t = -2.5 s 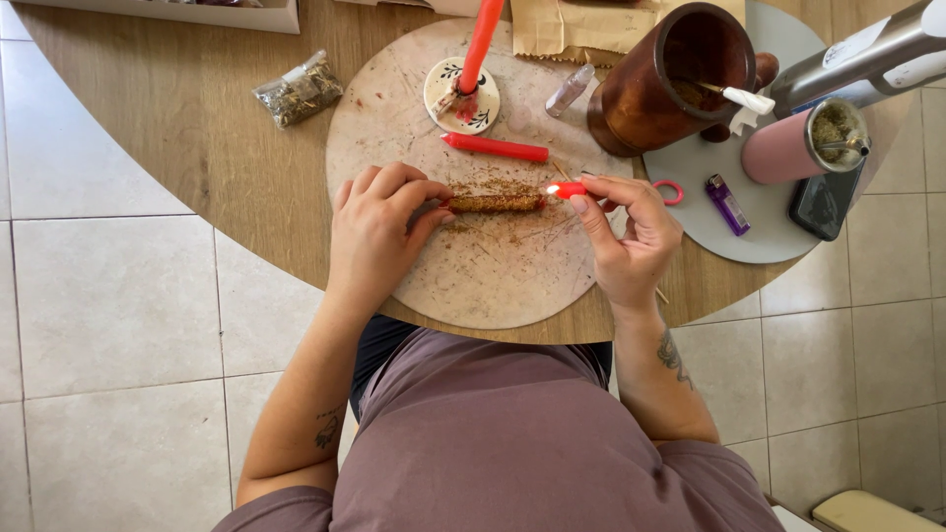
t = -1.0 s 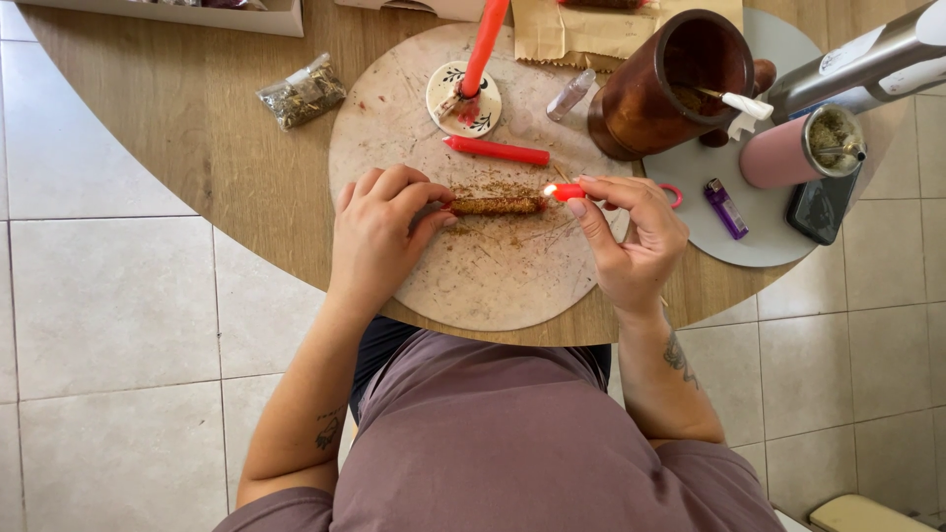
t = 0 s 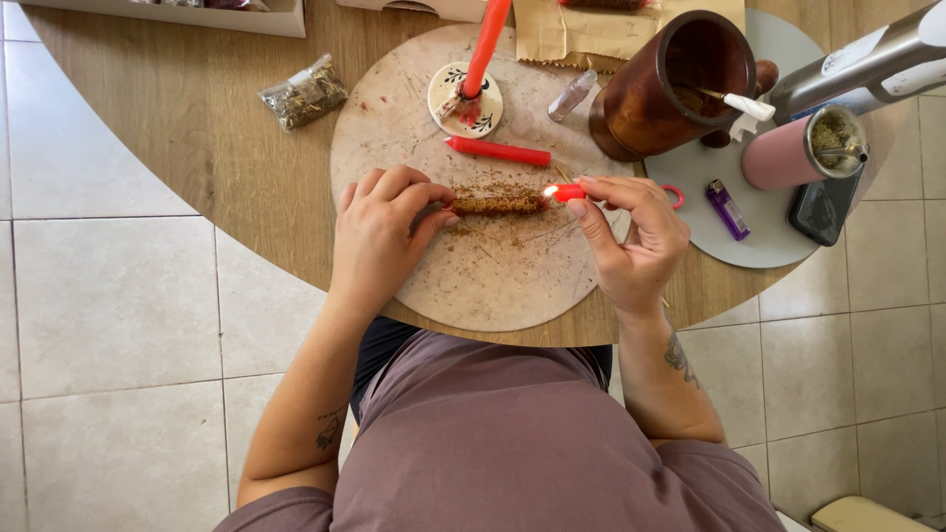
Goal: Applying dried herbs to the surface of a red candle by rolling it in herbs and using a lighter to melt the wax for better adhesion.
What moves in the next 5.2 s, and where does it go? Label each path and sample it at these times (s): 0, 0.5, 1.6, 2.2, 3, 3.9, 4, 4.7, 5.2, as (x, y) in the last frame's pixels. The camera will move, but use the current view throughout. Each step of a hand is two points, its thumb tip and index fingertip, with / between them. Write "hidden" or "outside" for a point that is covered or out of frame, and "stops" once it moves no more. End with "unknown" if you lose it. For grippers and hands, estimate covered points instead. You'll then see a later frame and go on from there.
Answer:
short red candle stub: (568, 192) (572, 192) (563, 189) (558, 188) (561, 188) (553, 189) (553, 189) (547, 188) (542, 188)
right hand: (571, 195)/(585, 187) (572, 193)/(588, 185) (563, 192)/(577, 184) (558, 190)/(573, 183) (561, 191)/(576, 182) (553, 192)/(568, 182) (552, 191)/(567, 182) (547, 192)/(561, 181) (542, 191)/(554, 184)

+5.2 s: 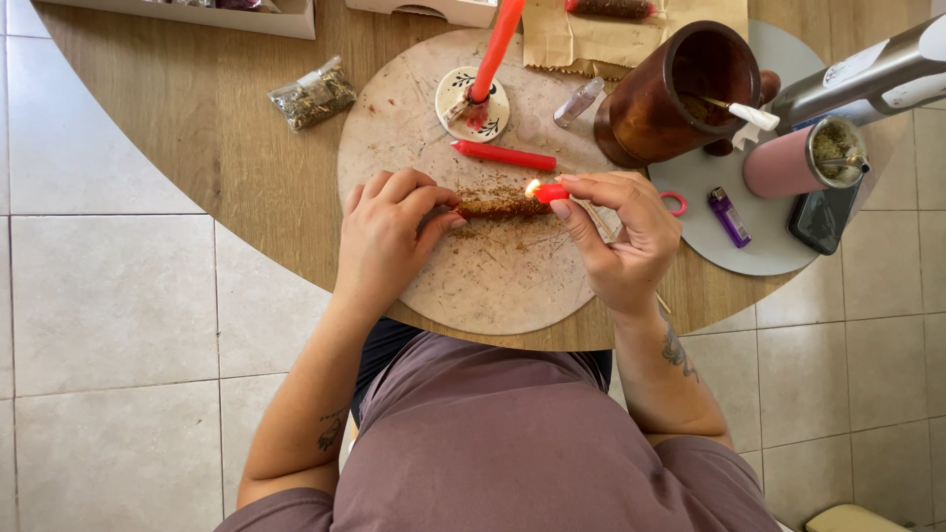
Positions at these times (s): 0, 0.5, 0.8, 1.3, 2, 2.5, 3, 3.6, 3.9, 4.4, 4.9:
short red candle stub: (551, 192) (549, 191) (554, 190) (550, 191) (541, 190) (539, 190) (534, 189) (529, 190) (527, 191) (522, 189) (516, 188)
right hand: (551, 195)/(563, 188) (549, 195)/(562, 188) (552, 193)/(567, 184) (550, 196)/(563, 186) (539, 197)/(568, 174) (534, 196)/(582, 170) (530, 195)/(577, 171) (528, 195)/(577, 170) (524, 199)/(572, 173) (517, 195)/(566, 169) (510, 195)/(560, 166)

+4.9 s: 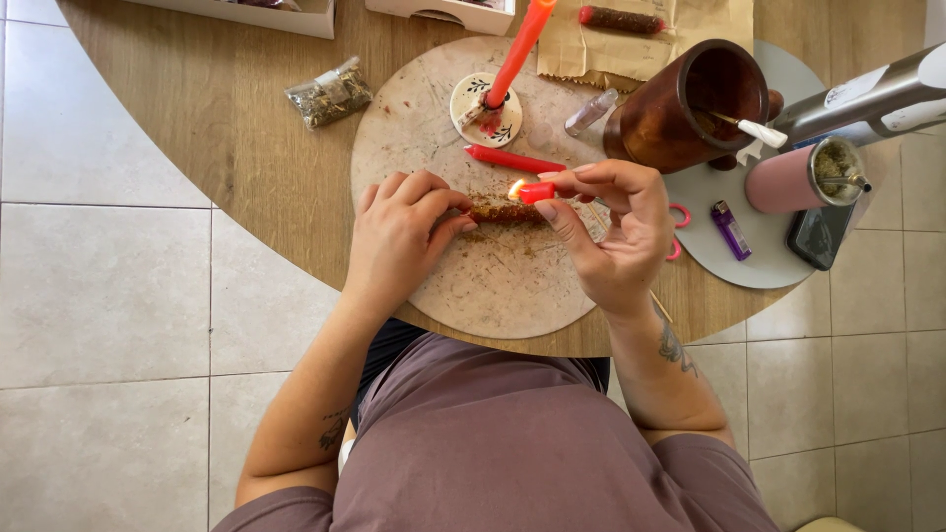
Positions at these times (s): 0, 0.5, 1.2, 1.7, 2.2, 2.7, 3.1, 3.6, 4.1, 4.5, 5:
short red candle stub: (537, 192) (534, 193) (542, 193) (549, 193) (538, 192) (528, 192) (528, 192) (522, 192) (517, 192) (525, 192) (537, 190)

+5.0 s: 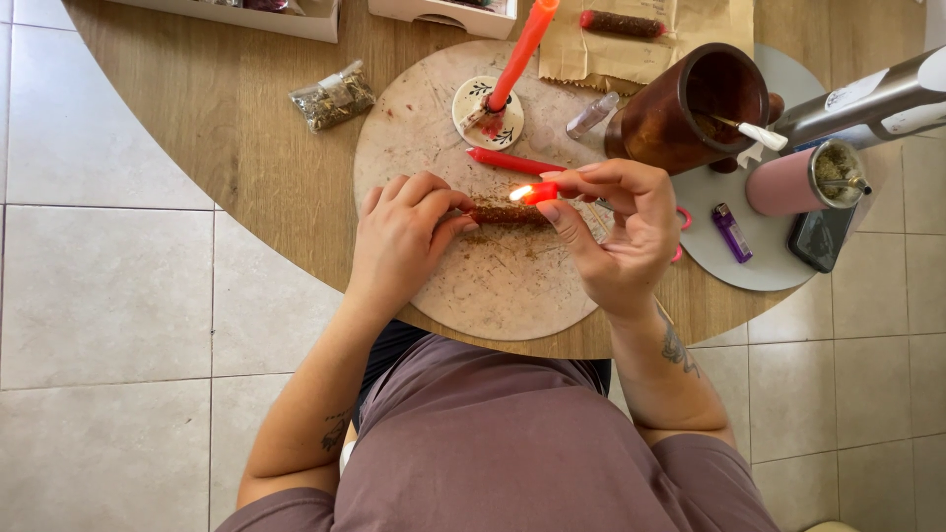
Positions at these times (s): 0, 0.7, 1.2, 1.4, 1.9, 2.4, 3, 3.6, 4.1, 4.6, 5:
short red candle stub: (540, 192) (567, 188) (589, 188) (597, 188) (613, 191) (622, 191) (580, 193) (562, 192) (566, 192) (562, 188) (548, 187)
right hand: (533, 201)/(585, 171) (564, 196)/(617, 171) (582, 195)/(636, 174) (590, 196)/(642, 174) (604, 196)/(665, 176) (617, 194)/(677, 176) (572, 200)/(625, 177) (555, 199)/(610, 174) (561, 196)/(611, 173) (557, 196)/(611, 170) (543, 195)/(596, 164)

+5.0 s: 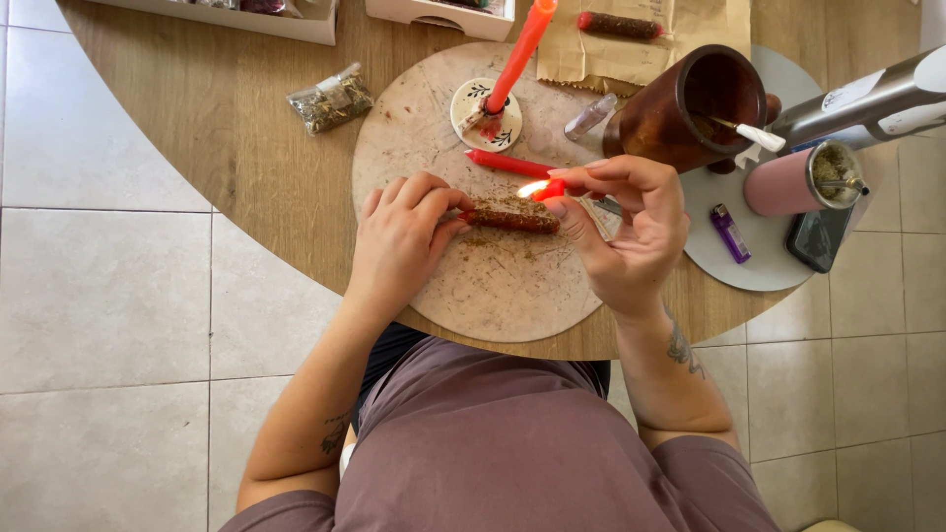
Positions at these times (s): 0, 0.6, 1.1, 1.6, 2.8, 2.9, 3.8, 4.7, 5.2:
short red candle stub: (548, 189) (534, 191) (527, 191) (521, 188) (596, 197) (599, 198) (617, 202) stops
right hand: (544, 197)/(596, 166) (529, 198)/(583, 167) (524, 198)/(579, 166) (518, 199)/(570, 165) (588, 205)/(646, 181) (593, 204)/(650, 182) (616, 206)/(672, 188) stops

